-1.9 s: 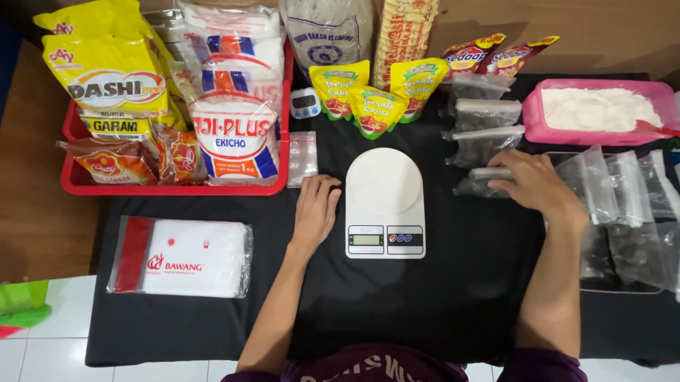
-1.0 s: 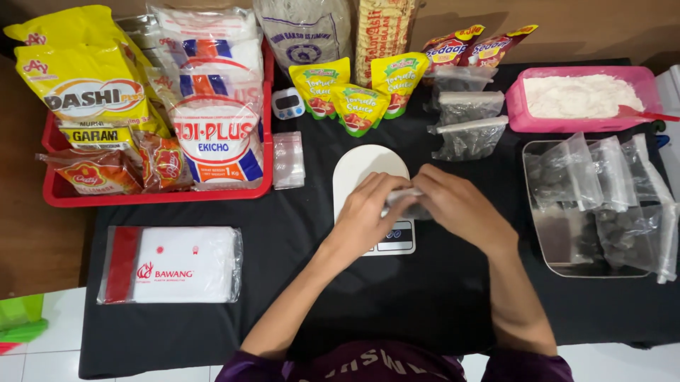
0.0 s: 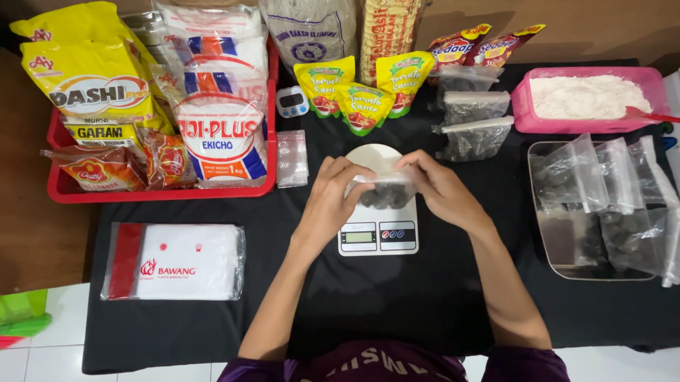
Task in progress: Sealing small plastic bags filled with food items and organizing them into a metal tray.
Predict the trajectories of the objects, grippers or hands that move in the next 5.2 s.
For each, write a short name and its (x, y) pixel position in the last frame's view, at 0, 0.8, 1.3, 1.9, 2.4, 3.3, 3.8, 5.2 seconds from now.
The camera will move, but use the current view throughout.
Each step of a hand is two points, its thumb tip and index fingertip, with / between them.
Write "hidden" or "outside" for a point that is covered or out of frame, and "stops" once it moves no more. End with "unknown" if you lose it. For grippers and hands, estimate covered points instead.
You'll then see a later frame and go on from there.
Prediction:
small clear bag of dark food pieces: (384, 193) (374, 190) (371, 190) (383, 190) (566, 184) (609, 226) (607, 228) (627, 229)
small clear bag of dark food pieces: (475, 139) (475, 139) (475, 139) (475, 139) (475, 139) (475, 139) (475, 139) (473, 153)
left hand: (375, 184)/(375, 177) (356, 170)/(367, 171) (366, 184)/(368, 175) (378, 182)/(380, 168) (399, 190)/(397, 161) (388, 189)/(383, 161) (387, 191)/(383, 162) (419, 189)/(424, 170)
right hand: (409, 174)/(397, 167) (399, 171)/(384, 170) (378, 188)/(379, 175) (395, 182)/(396, 188) (587, 198)/(600, 188) (636, 233)/(646, 232) (622, 225)/(648, 220) (480, 153)/(482, 143)

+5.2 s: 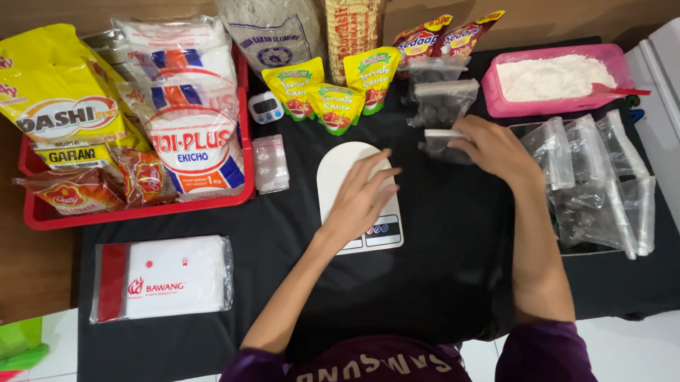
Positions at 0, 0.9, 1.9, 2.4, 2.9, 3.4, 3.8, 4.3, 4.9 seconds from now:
small clear bag of dark food pieces: (447, 146) (456, 186) (398, 179) (415, 186) (467, 185) (554, 193) (580, 200) (555, 200) (559, 213)
left hand: (395, 187)/(399, 167) (449, 164)/(452, 165) (378, 157)/(390, 156) (401, 178)/(401, 173) (465, 167)/(458, 169) (552, 164)/(552, 161) (556, 185)/(573, 156) (475, 193)/(480, 158) (382, 191)/(379, 165)
right hand: (454, 146)/(455, 136) (488, 180)/(475, 167) (419, 159)/(408, 157) (435, 162)/(416, 159) (474, 175)/(477, 174) (573, 187)/(577, 186) (603, 201)/(607, 204) (572, 207)/(578, 206) (442, 105)/(443, 85)

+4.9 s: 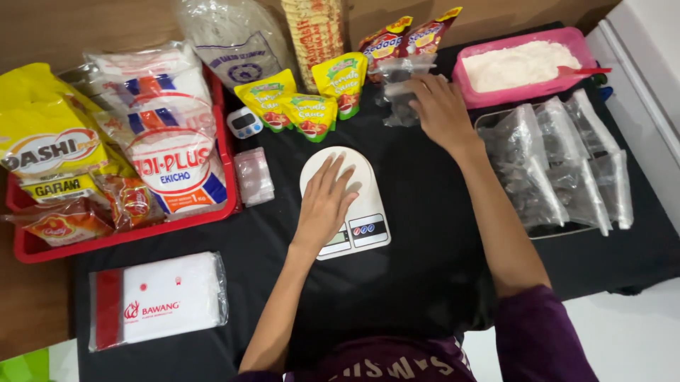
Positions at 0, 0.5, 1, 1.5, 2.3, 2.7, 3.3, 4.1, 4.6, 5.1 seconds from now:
small clear bag of dark food pieces: (405, 103) (407, 112) (369, 140) (349, 154) (353, 162) (353, 155) (353, 163) (354, 163) (393, 150) (529, 178)
left hand: (360, 194)/(354, 169) (329, 179)/(336, 169) (368, 134)/(359, 113) (341, 145)/(341, 145) (337, 143)/(337, 143) (329, 139)/(340, 135) (339, 147)/(341, 148) (348, 156)/(348, 153) (328, 176)/(319, 149) (317, 197)/(311, 170)
right hand: (410, 105)/(409, 85) (417, 111)/(405, 95) (364, 126)/(373, 126) (352, 139)/(351, 134) (358, 150)/(357, 139) (368, 136)/(365, 143) (361, 146)/(366, 148) (352, 160)/(358, 151) (410, 142)/(415, 146) (553, 165)/(563, 168)

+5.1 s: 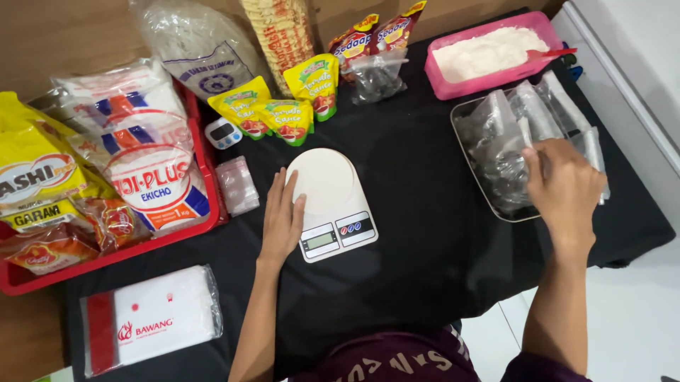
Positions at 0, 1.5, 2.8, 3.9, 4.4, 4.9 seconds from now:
small clear bag of dark food pieces: (507, 162) (495, 166) (497, 178) stops
small clear bag of dark food pieces: (377, 77) (377, 77) (372, 81) (340, 147) (308, 176) (306, 177)
left hand: (303, 199)/(295, 173) (301, 199)/(296, 173) (302, 201)/(297, 176) (307, 167)/(295, 136) (296, 173)/(290, 173) (290, 168)/(283, 163)
right hand: (528, 148)/(538, 149) (483, 181)/(513, 140) (386, 75)/(384, 59) (343, 134)/(330, 127) (323, 166)/(319, 152) (337, 147)/(332, 148)

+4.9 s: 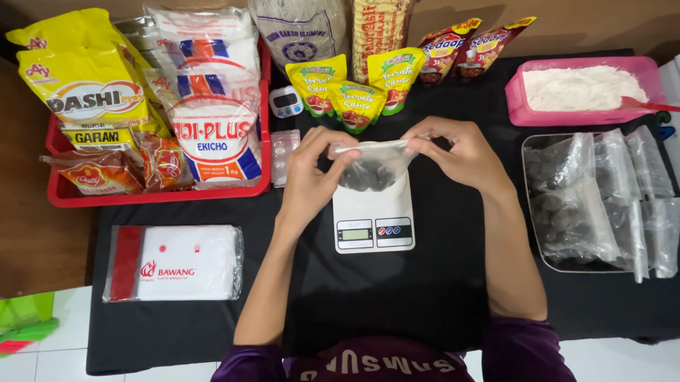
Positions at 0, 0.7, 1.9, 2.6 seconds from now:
left hand: (363, 152)/(357, 145) (357, 140)/(361, 136) (360, 159)/(363, 147) (350, 146)/(357, 145)
right hand: (410, 143)/(405, 143) (420, 141)/(409, 134) (404, 145)/(378, 143) (387, 148)/(384, 151)

